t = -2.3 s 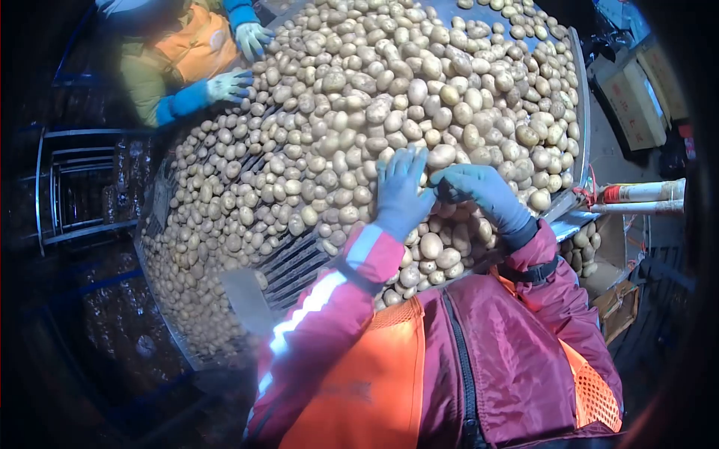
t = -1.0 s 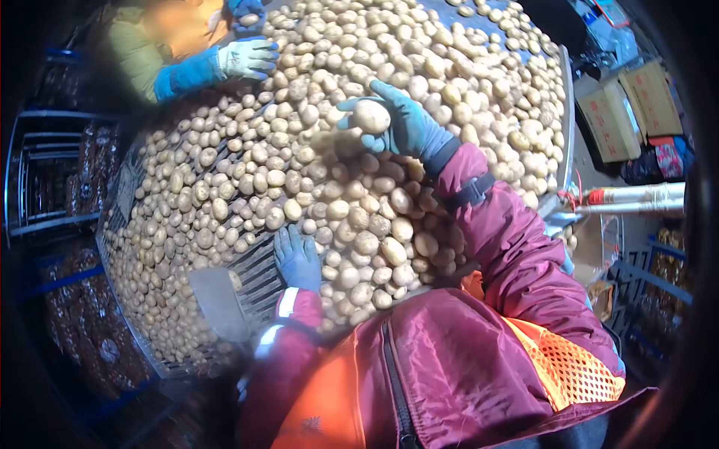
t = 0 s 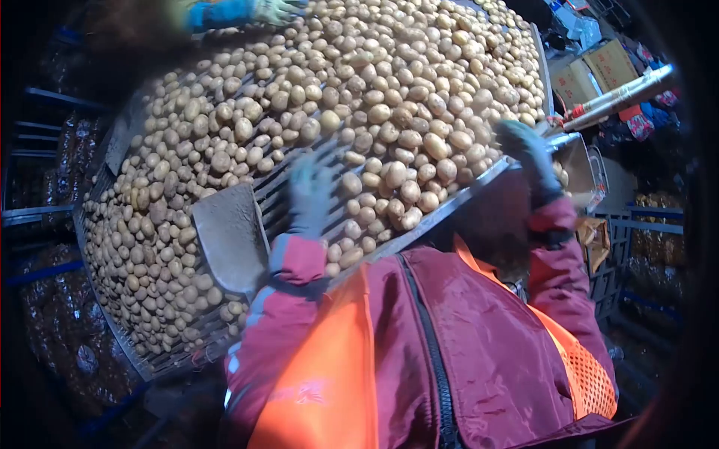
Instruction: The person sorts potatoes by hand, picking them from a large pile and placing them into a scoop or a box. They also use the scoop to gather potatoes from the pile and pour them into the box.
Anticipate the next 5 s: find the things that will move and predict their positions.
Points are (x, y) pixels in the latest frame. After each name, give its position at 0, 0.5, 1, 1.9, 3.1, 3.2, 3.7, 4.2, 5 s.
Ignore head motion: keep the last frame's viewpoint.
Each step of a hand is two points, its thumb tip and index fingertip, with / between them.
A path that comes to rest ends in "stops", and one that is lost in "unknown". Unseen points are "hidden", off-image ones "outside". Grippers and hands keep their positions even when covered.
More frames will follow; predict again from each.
metal scoop: (231, 239) (234, 237) (247, 191) (397, 102) (395, 123) (392, 125) (365, 150) (365, 164) (357, 188)
left hand: (323, 171)/(313, 153) (219, 255)/(202, 248) (229, 223)/(223, 213) (233, 216)/(215, 208) (252, 167)/(233, 153) (259, 168)/(242, 153) (217, 203)/(211, 194) (221, 206)/(217, 194) (242, 215)/(238, 218)
right hand: (512, 141)/(509, 123) (405, 128)/(395, 124) (416, 146)/(405, 132) (421, 162)/(413, 170) (399, 178)/(392, 185) (397, 177)/(392, 185) (389, 195)/(384, 201) (391, 212)/(385, 202) (395, 223)/(387, 225)

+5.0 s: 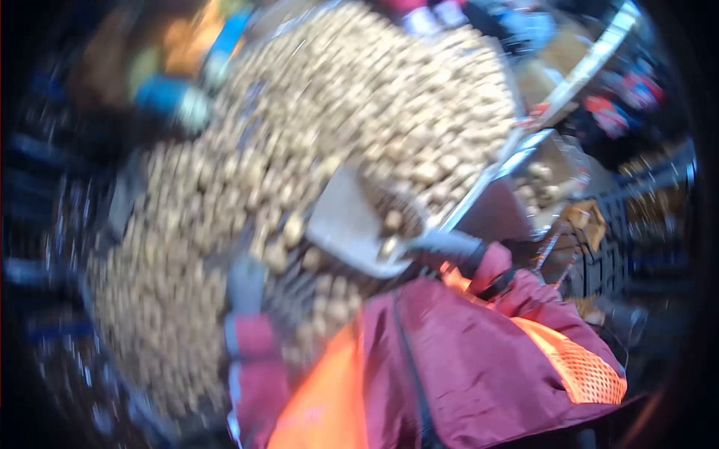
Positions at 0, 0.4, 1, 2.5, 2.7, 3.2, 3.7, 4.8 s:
metal scoop: (364, 223) (368, 225) (361, 236) (359, 231) (360, 230) (372, 222) (402, 177) (404, 173)
handful of small potatoes: (391, 233) (382, 247) (370, 258) (370, 254) (373, 253) (388, 239) (416, 208) (415, 205)
left hand: (261, 263)/(257, 266) (265, 260)/(258, 253) (276, 252)/(273, 247) (261, 222)/(270, 211) (263, 213)/(275, 213) (300, 210)/(299, 199) (264, 242)/(248, 231) (278, 192)/(261, 179)
right hand: (404, 247)/(398, 250) (411, 261)/(405, 263) (409, 278)/(403, 272) (403, 268)/(399, 265) (402, 264)/(397, 264) (407, 259)/(397, 253) (426, 214)/(422, 225) (427, 215)/(420, 222)

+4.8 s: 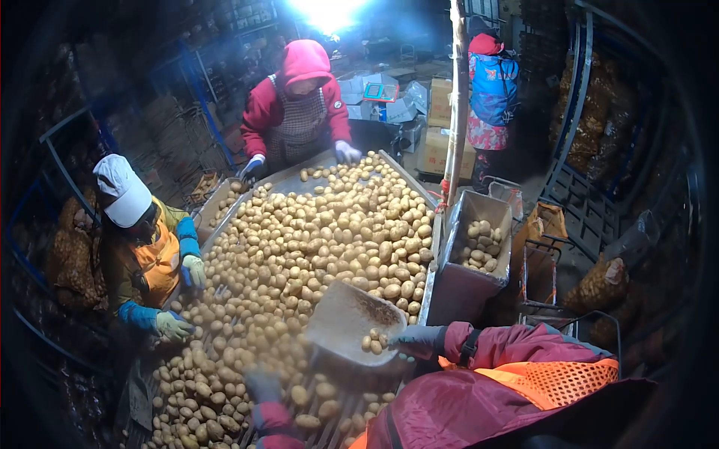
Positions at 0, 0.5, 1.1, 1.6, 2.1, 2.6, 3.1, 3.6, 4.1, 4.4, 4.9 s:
metal scoop: (355, 324) (357, 324) (372, 292) (360, 308) (357, 317) (368, 317) (382, 306) (369, 309) (365, 316) stops
handful of small potatoes: (375, 341) (377, 341) (391, 311) (380, 326) (378, 334) (388, 334) (400, 324) (388, 326) (385, 333) stops
left hand: (274, 374)/(256, 368) (267, 383)/(248, 380) (344, 343)/(333, 341) (315, 373)/(296, 368) (285, 404)/(266, 402) (299, 391)/(275, 386) (322, 348)/(298, 341) (328, 352)/(304, 340) (223, 427)/(203, 429) (259, 417)/(233, 416) (237, 404)/(217, 402)
right hand: (388, 343)/(388, 350) (387, 338)/(393, 348) (404, 311)/(405, 321) (392, 328)/(392, 332) (389, 333)/(394, 342) (398, 334)/(403, 344) (410, 328)/(400, 327) (398, 329)/(389, 328) (396, 335)/(399, 344) (393, 336)/(386, 334) (395, 339)/(384, 335)

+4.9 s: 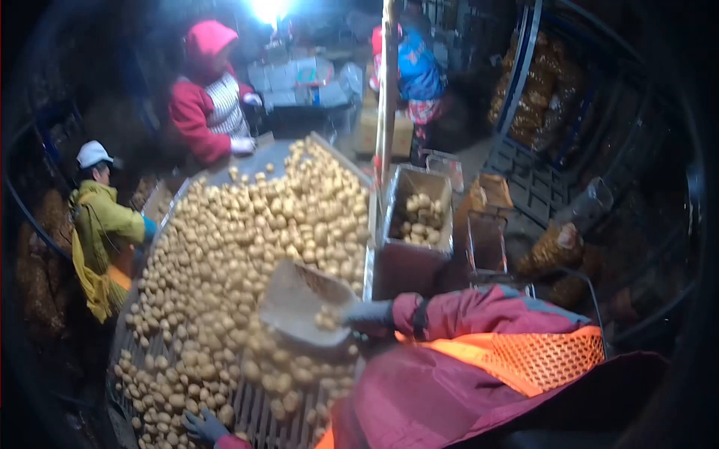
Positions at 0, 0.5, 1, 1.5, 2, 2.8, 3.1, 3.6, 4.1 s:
metal scoop: (308, 305) (310, 303) (309, 300) (299, 304) (281, 315) (282, 311) (281, 311) (279, 323) (288, 324)
handful of small potatoes: (328, 318) (330, 318) (330, 316) (322, 319) (305, 327) (307, 326) (306, 325) (303, 336) (313, 335)
left hand: (204, 410)/(186, 412) (188, 411)/(171, 417) (206, 401)/(192, 401) (271, 398)/(255, 396) (280, 419)/(268, 417) (280, 401)/(264, 395) (283, 422)/(267, 420) (264, 430)/(252, 427) (233, 380)/(218, 374)
right hand: (339, 322)/(328, 320) (337, 319)/(339, 324) (338, 315)/(339, 319) (329, 320)/(324, 322) (311, 327)/(306, 329) (323, 334)/(316, 331) (322, 333)/(311, 325) (321, 337)/(320, 336) (329, 335)/(335, 338)

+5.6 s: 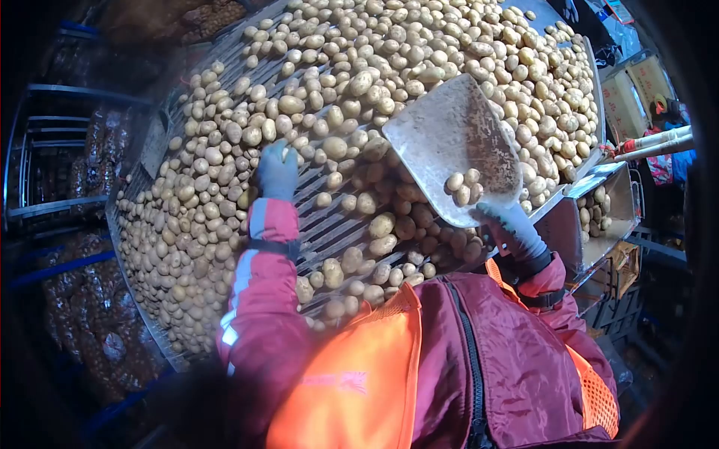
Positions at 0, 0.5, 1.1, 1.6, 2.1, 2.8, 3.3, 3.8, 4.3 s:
metal scoop: (455, 149) (433, 155) (449, 161) (430, 138) (417, 134) (422, 137) (422, 143) (421, 144) (413, 151)
handful of small potatoes: (464, 186) (447, 190) (463, 194) (443, 173) (432, 169) (436, 171) (438, 176) (437, 178) (432, 184)
left hand: (296, 149)/(287, 140) (312, 155)/(307, 148) (303, 121)/(298, 114) (322, 149)/(305, 129) (293, 152)/(278, 135) (270, 144)/(264, 135) (272, 154)/(268, 149) (287, 161)/(281, 136) (288, 155)/(280, 147)
right hand: (483, 210)/(475, 212) (465, 209)/(463, 216) (480, 213)/(474, 207) (466, 193)/(460, 195) (459, 187)/(451, 187) (458, 189)/(451, 188) (460, 192)/(455, 202) (458, 192)/(452, 199) (453, 198)/(447, 203)

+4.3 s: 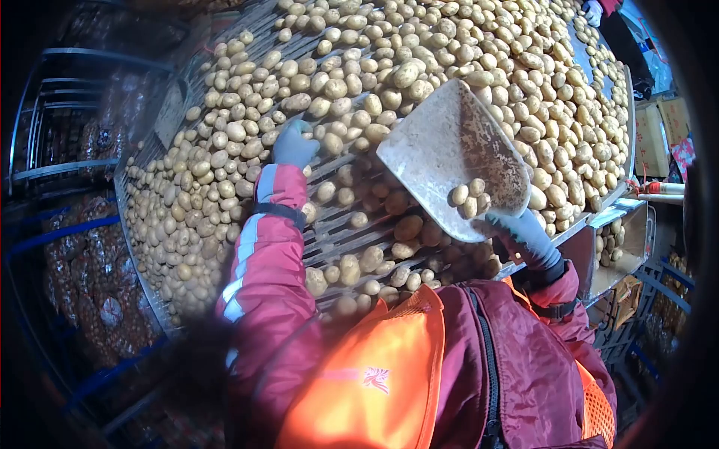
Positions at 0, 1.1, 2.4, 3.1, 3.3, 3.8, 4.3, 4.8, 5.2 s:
metal scoop: (455, 159) (437, 189) (559, 270) (591, 256) (600, 253) (625, 283) (655, 284) (649, 284) (622, 231)
handful of small potatoes: (470, 198) (451, 219) (557, 274) (577, 271) (586, 267) (614, 290) (649, 285) hidden hidden
blemished potato: hidden (314, 133) (601, 257) hidden hidden hidden hidden hidden hidden
left hand: (316, 140)/(309, 130) (304, 131)/(313, 123) (601, 257)/(610, 248) (608, 263)/(605, 246) (543, 219)/(539, 201) (545, 262)/(570, 245) (539, 257)/(566, 241) stops
right hand: (489, 216)/(480, 219) (471, 246)/(464, 231) (548, 297)/(537, 296) (567, 294)/(552, 296) (580, 285)/(563, 287) (607, 301)/(594, 301) (642, 280)/(641, 279) (633, 301)/(631, 293) (612, 283)/(602, 282)

